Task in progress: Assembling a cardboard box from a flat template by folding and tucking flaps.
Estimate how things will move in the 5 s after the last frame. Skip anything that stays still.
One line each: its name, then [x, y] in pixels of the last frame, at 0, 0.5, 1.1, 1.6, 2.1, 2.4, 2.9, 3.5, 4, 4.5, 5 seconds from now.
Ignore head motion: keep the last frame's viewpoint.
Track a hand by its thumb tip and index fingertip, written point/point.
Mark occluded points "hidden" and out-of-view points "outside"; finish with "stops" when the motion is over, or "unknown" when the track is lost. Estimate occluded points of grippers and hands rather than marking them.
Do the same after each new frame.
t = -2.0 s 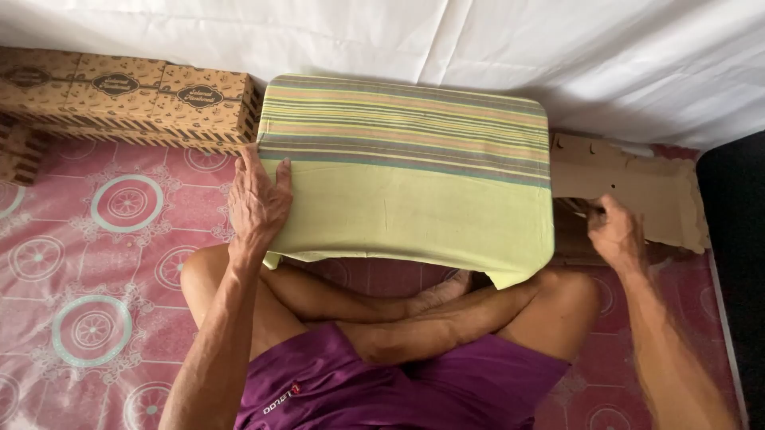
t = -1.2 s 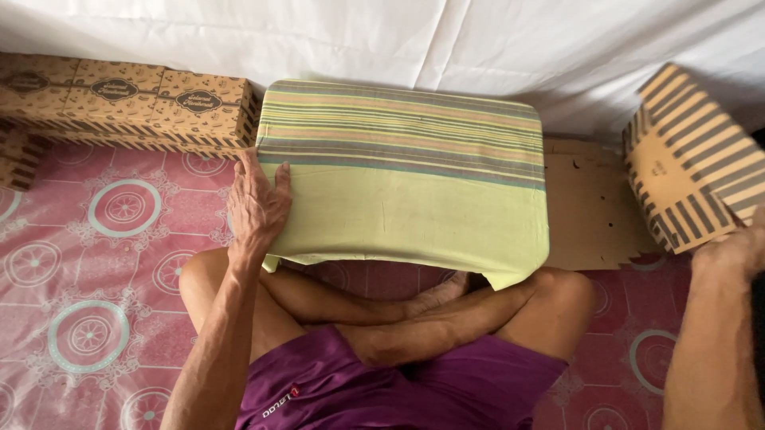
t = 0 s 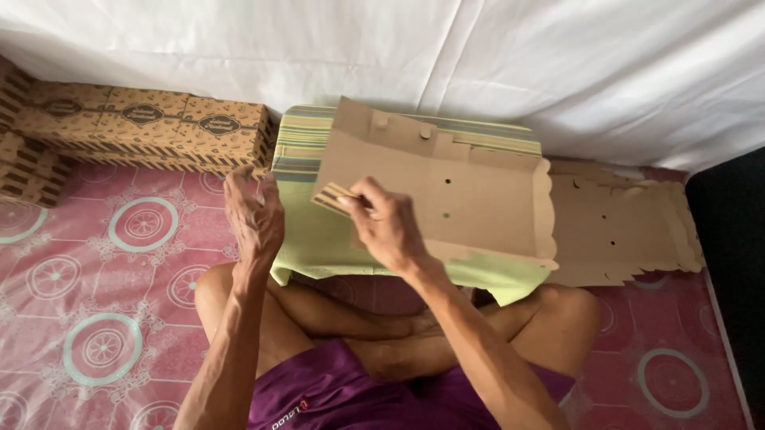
printed brown cardboard box template: [438, 191] [416, 204] [423, 202] [419, 205] [420, 210] [418, 211] [420, 211] [421, 206] [419, 204] [420, 205] [413, 211]
left hand: [264, 173]/[252, 165] [349, 283]/[334, 230] [350, 258]/[352, 253] [355, 246]/[352, 240] [357, 239]/[367, 227] [370, 258]/[366, 227] [383, 280]/[428, 250] [386, 293]/[426, 249] [378, 279]/[424, 245] [386, 289]/[421, 240] [365, 267]/[415, 247]
right hand: [342, 201]/[351, 203] [425, 280]/[424, 244] [443, 264]/[442, 260] [442, 257]/[439, 246] [442, 259]/[443, 254] [436, 275]/[442, 256] [455, 274]/[445, 262] [518, 299]/[509, 288] [517, 284]/[506, 269] [505, 272]/[499, 261] [530, 264]/[513, 257]

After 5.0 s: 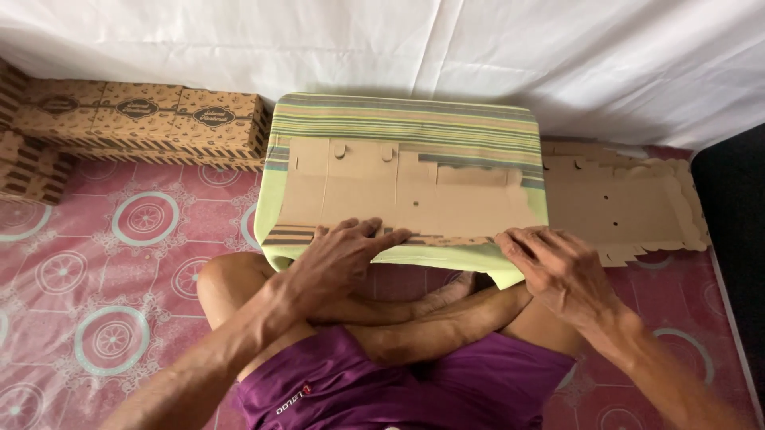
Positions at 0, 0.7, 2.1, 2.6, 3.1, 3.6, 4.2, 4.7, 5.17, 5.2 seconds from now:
left hand: [357, 253]/[406, 231] [379, 151]/[395, 158] [400, 128]/[381, 121] [365, 127]/[343, 135] [409, 139]/[394, 140] [412, 141]/[401, 144] [388, 189]/[380, 159] [395, 196]/[377, 157] [407, 200]/[393, 164] [414, 201]/[402, 166]
right hand: [522, 244]/[505, 238] [509, 164]/[508, 163] [455, 137]/[476, 158] [456, 138]/[477, 160] [452, 140]/[477, 158] [449, 142]/[473, 159] [464, 158]/[475, 149] [457, 158]/[470, 149] [428, 206]/[433, 172] [429, 205]/[433, 172]

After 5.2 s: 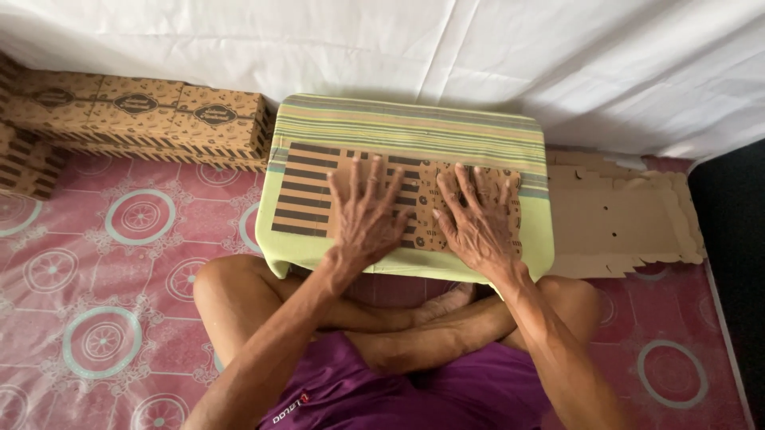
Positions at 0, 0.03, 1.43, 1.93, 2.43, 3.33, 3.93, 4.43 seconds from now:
left hand: [412, 205]/[399, 168] [419, 207]/[407, 172] [420, 194]/[420, 162] [404, 222]/[398, 187] [409, 226]/[400, 200] [400, 221]/[400, 189] [402, 228]/[399, 194] [414, 204]/[411, 173]
right hand: [433, 212]/[438, 178] [434, 211]/[438, 177] [428, 206]/[428, 171] [432, 191]/[437, 159] [432, 194]/[437, 162] [432, 211]/[435, 184] [422, 230]/[428, 201] [420, 197]/[435, 163]

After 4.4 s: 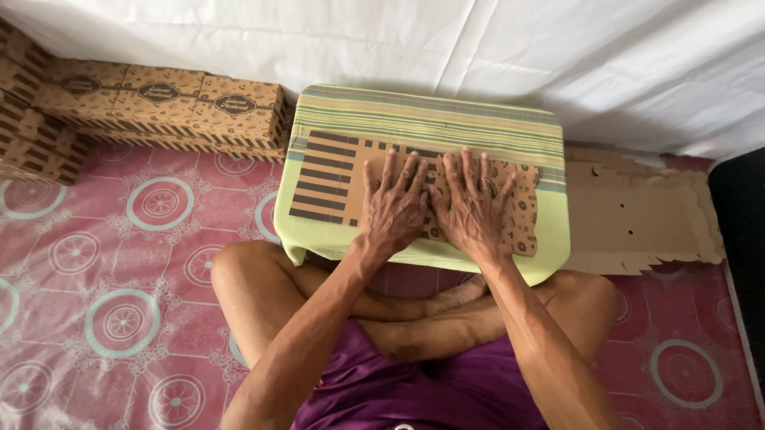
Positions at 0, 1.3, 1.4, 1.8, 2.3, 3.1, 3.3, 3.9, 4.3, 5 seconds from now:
left hand: [426, 196]/[424, 165] [492, 209]/[488, 172] [490, 217]/[487, 179] [413, 255]/[398, 203] [379, 235]/[354, 189] [396, 231]/[397, 197] [408, 256]/[405, 220] [417, 175]/[416, 148] [343, 163]/[341, 137] [468, 196]/[458, 163]
right hand: [432, 189]/[448, 156] [495, 191]/[499, 160] [498, 190]/[501, 160] [498, 184]/[506, 153] [451, 208]/[459, 163] [441, 204]/[455, 160] [438, 201]/[455, 159] [442, 200]/[457, 159] [472, 201]/[491, 162] [476, 199]/[492, 164]

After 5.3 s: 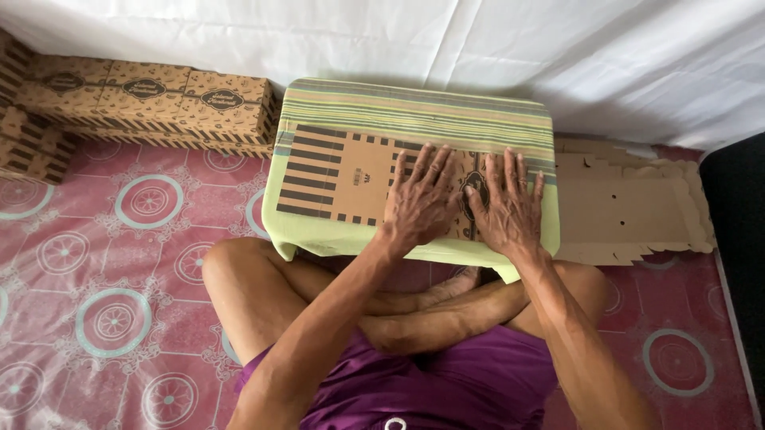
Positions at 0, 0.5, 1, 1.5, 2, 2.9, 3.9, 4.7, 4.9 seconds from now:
left hand: [458, 194]/[452, 156] [450, 192]/[445, 155] [446, 213]/[446, 179] [445, 251]/[443, 212] [449, 242]/[443, 205] [427, 178]/[421, 145] [345, 161]/[332, 129] stops
right hand: [470, 189]/[489, 153] [471, 181]/[495, 148] [470, 177]/[498, 148] [468, 180]/[497, 149] [468, 183]/[496, 149] [465, 194]/[479, 155] [460, 193]/[476, 155] [365, 188]/[379, 146] [392, 188]/[407, 146]

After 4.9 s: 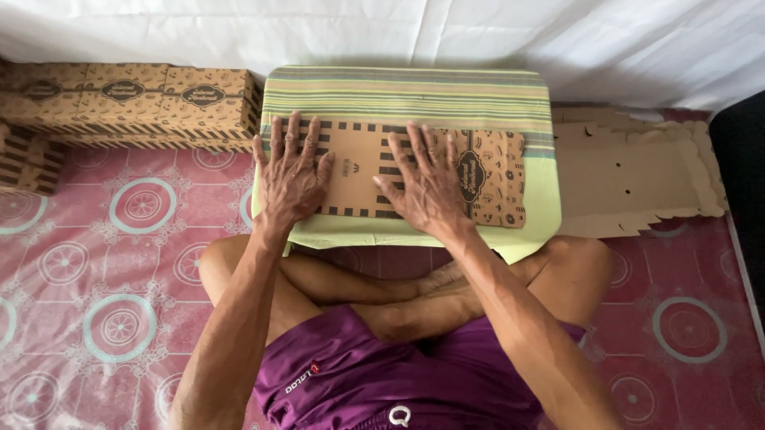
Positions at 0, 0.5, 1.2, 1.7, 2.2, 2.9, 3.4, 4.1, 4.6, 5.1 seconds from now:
left hand: [330, 157]/[314, 121] [332, 156]/[315, 123] [332, 157]/[317, 123] [331, 159]/[315, 126] [331, 159]/[316, 126] [328, 159]/[313, 125] [331, 157]/[316, 125] [332, 157]/[317, 124] [334, 158]/[317, 125] [392, 176]/[383, 141]
right hand: [379, 178]/[393, 134] [433, 181]/[454, 135] [472, 180]/[503, 137] [488, 179]/[510, 139] [394, 181]/[410, 136] [341, 179]/[350, 135] [383, 179]/[397, 138] [447, 176]/[453, 137] [476, 178]/[485, 139] [463, 181]/[484, 138]

